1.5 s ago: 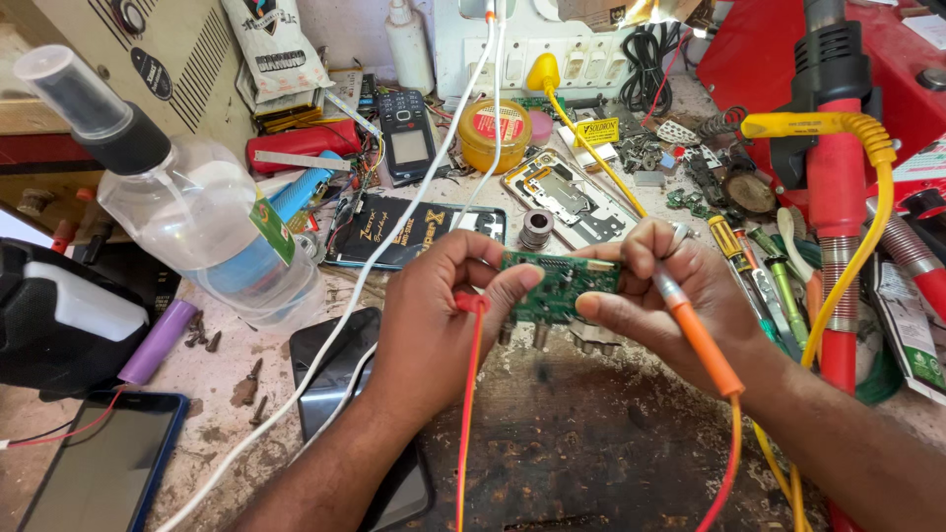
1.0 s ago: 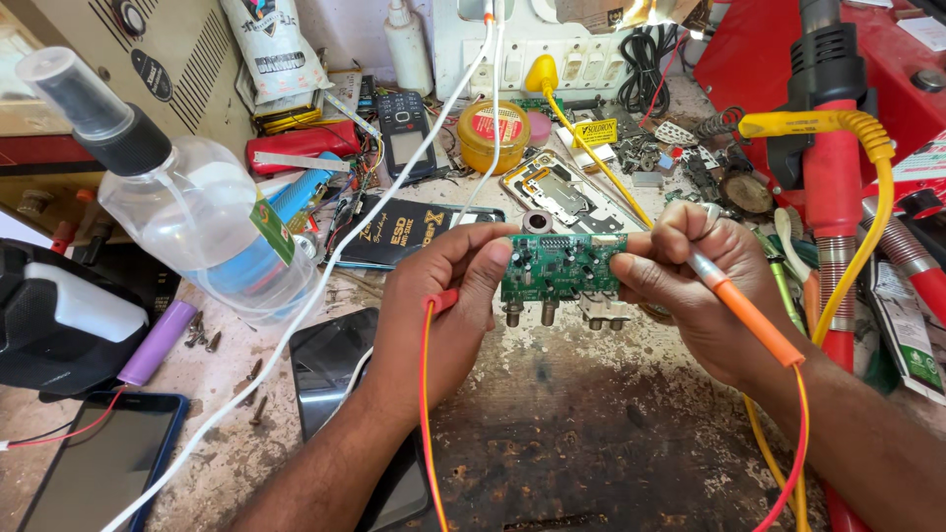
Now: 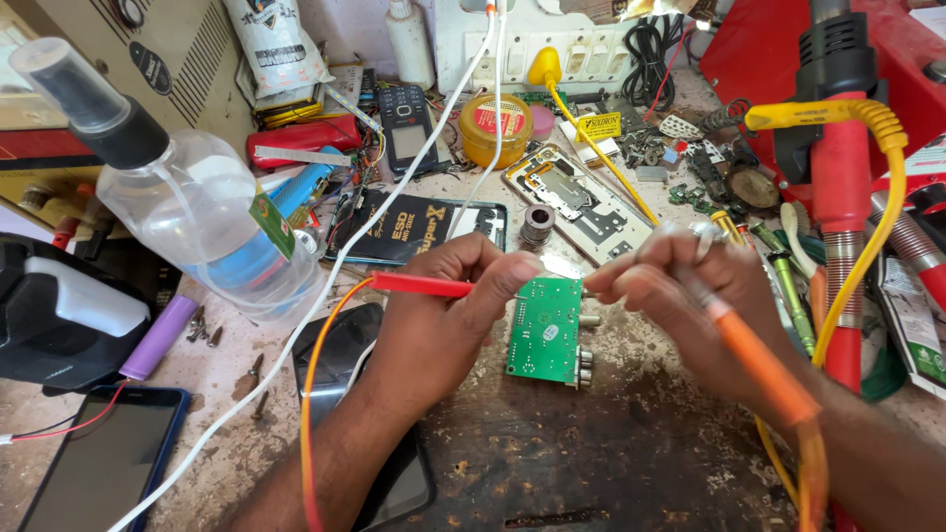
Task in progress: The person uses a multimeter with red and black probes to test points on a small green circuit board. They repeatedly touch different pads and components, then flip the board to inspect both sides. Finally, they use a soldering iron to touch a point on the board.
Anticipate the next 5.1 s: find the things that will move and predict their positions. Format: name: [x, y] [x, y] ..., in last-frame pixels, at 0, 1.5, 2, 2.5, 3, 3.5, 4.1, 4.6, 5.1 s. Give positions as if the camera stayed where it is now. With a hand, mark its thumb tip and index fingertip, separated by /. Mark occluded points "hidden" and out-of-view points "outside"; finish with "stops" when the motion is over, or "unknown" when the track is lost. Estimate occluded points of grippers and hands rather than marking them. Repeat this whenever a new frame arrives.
small green circuit board: [547, 330] [558, 327] [557, 312] [559, 317] [552, 323] [558, 279] [544, 298] [535, 298] [535, 298]
red test probe: [432, 287] [473, 300] [459, 287] [456, 283] [492, 304] [467, 292] [460, 288] [454, 274] [449, 273]
orange test probe with indicator light: [746, 347] [676, 297] [683, 288] [678, 272] [636, 294] [671, 285] [637, 349] [671, 312] [639, 315]
left hand: [530, 264]/[510, 300] [548, 289]/[540, 257] [530, 267]/[524, 240] [526, 263]/[520, 242] [561, 280]/[542, 237] [541, 261]/[539, 231] [516, 299]/[496, 294] [518, 282]/[506, 289] [512, 289]/[505, 289]
right hand: [629, 281]/[646, 289] [592, 278]/[624, 271] [599, 265]/[632, 265] [601, 257]/[620, 259] [572, 315]/[603, 275] [602, 272]/[638, 246] [580, 369]/[597, 295] [597, 303]/[600, 281] [581, 324]/[583, 297]

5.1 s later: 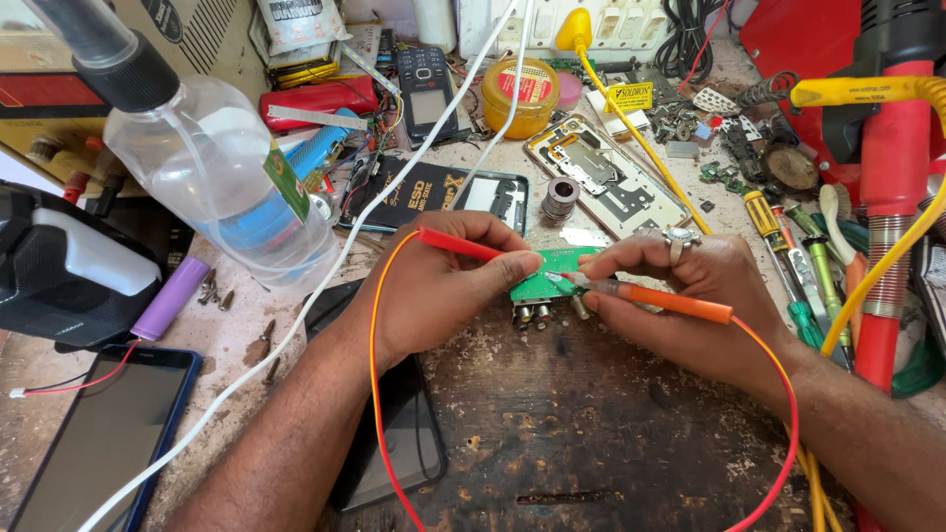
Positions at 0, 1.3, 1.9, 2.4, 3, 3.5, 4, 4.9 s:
orange test probe with indicator light: [658, 299] [649, 299] [655, 285] [641, 281] [637, 282] [658, 271] [683, 286] [677, 284]
left hand: [528, 266]/[520, 267] [527, 262]/[519, 265] [521, 248]/[513, 255] [522, 253]/[514, 256] [522, 253]/[512, 256] [524, 247]/[512, 247] [546, 279]/[530, 278] [541, 279]/[528, 278]
right hand: [597, 305]/[601, 278] [592, 306]/[589, 280] [592, 293]/[601, 272] [595, 293]/[595, 271] [594, 296]/[597, 280] [605, 283]/[604, 260] [622, 298]/[618, 287] [618, 300]/[606, 281]

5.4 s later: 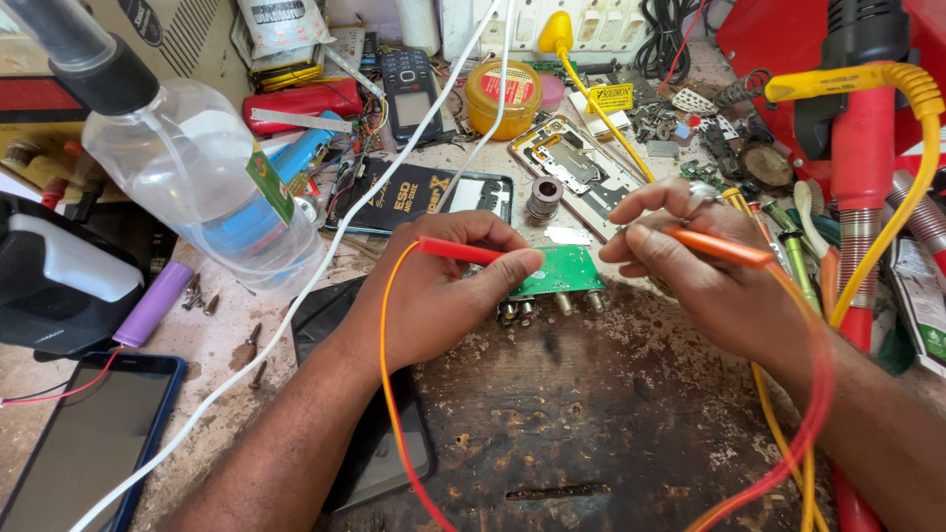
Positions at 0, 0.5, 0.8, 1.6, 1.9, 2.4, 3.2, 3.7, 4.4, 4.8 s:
red test probe: [464, 253] [485, 263] [486, 260] [466, 255] [468, 254] [467, 255] [477, 256] [492, 256] stops
orange test probe with indicator light: [709, 245] [707, 260] [714, 262] [658, 288] [657, 286] [655, 288] [686, 255] [665, 266] [660, 271] [659, 272]
left hand: [533, 264]/[521, 265] [553, 270]/[542, 265] [556, 264]/[549, 256] [530, 276]/[519, 270] [531, 276]/[521, 270] [530, 275]/[519, 269] [545, 260]/[537, 253] [552, 261]/[539, 256] stops
right hand: [640, 231]/[624, 223] [629, 230]/[598, 241] [639, 269]/[635, 240] [593, 296]/[590, 277] [591, 295]/[587, 277] [589, 299]/[587, 281] [605, 265]/[604, 252] [590, 277]/[593, 266] stops

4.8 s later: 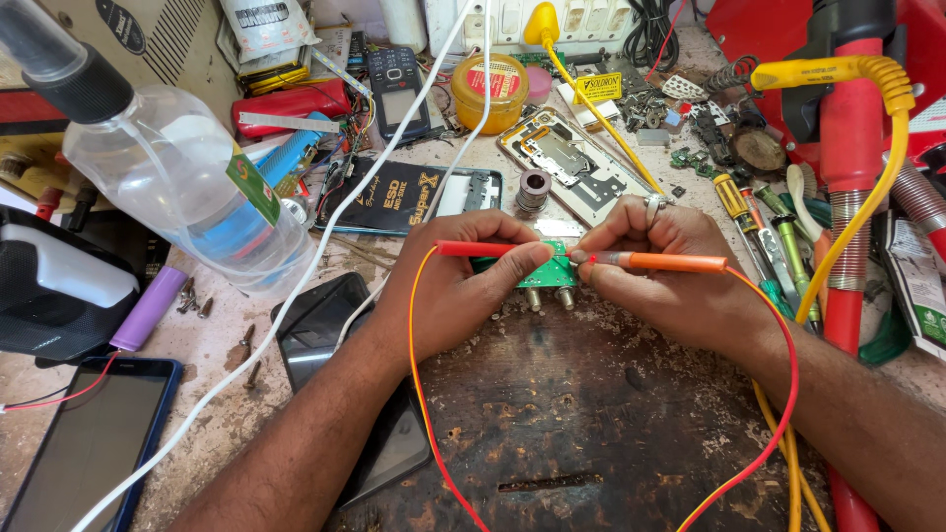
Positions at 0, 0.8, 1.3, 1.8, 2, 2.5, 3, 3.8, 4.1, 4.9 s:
red test probe: [480, 248] [481, 249] [481, 248] [495, 256] [534, 284] [577, 324] [672, 237] [643, 264] [637, 268] [632, 270]
orange test probe with indicator light: [655, 262] [647, 264] [646, 264] [709, 244] [663, 311] [528, 334] [443, 227] [474, 264] stops
left hand: [541, 255]/[535, 253] [543, 252]/[532, 245] [539, 254]/[531, 248] [560, 258]/[549, 213] [565, 275]/[537, 186] [578, 314]/[588, 214] [508, 213]/[520, 204] [534, 266]/[519, 249] stops
right hand: [586, 271]/[587, 259] [581, 270]/[584, 257] [582, 270]/[584, 259] [624, 212]/[611, 194] [581, 294]/[563, 286] [572, 367]/[584, 240] [624, 217]/[610, 211] [591, 274]/[590, 250] [587, 273]/[586, 257] [584, 276]/[579, 261]

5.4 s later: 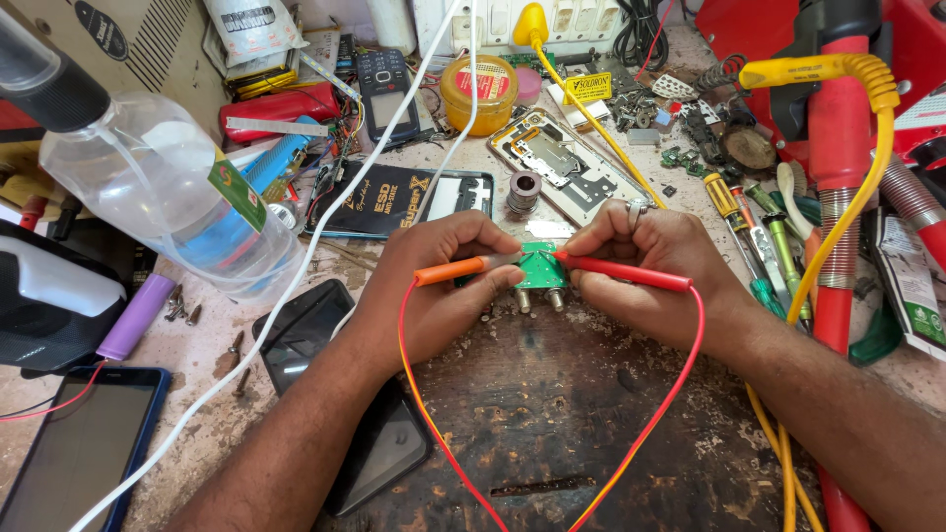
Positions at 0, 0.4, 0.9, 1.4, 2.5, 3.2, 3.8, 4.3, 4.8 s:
red test probe: [622, 272] [635, 271] [630, 270] [630, 272] [630, 271] [639, 254] [636, 253] [629, 262] [628, 263]
orange test probe with indicator light: [461, 267] [460, 268] [457, 268] [456, 268] [456, 267] [462, 228] [464, 221] stops
left hand: [518, 280]/[508, 259] [519, 286]/[507, 259] [519, 286]/[507, 262] [516, 286]/[507, 264] [519, 283]/[507, 263] [525, 251]/[517, 241] stops

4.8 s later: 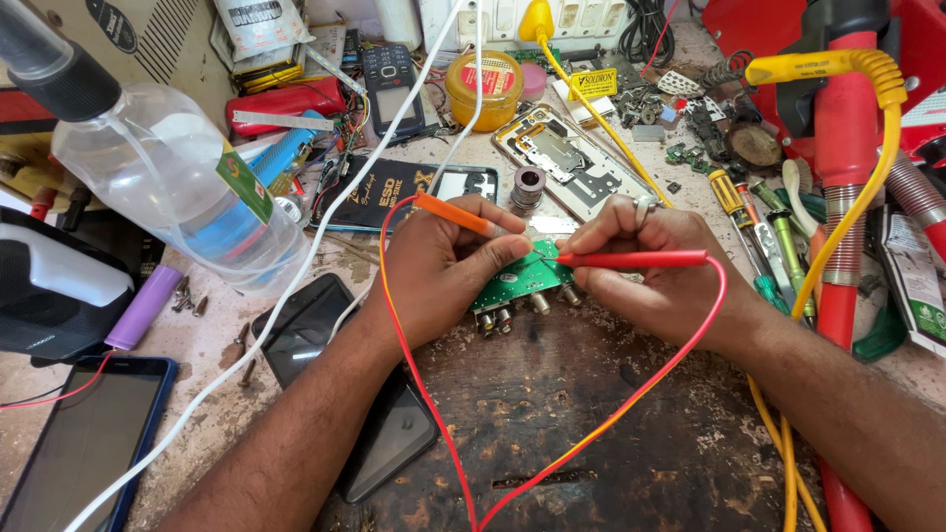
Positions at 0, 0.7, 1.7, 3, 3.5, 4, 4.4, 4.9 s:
red test probe: [631, 260] [636, 245] [652, 237] [643, 243] stops
right hand: [588, 278]/[578, 265] [586, 269]/[586, 253] [597, 257]/[599, 243] [594, 262]/[591, 247] [594, 266]/[590, 247] stops

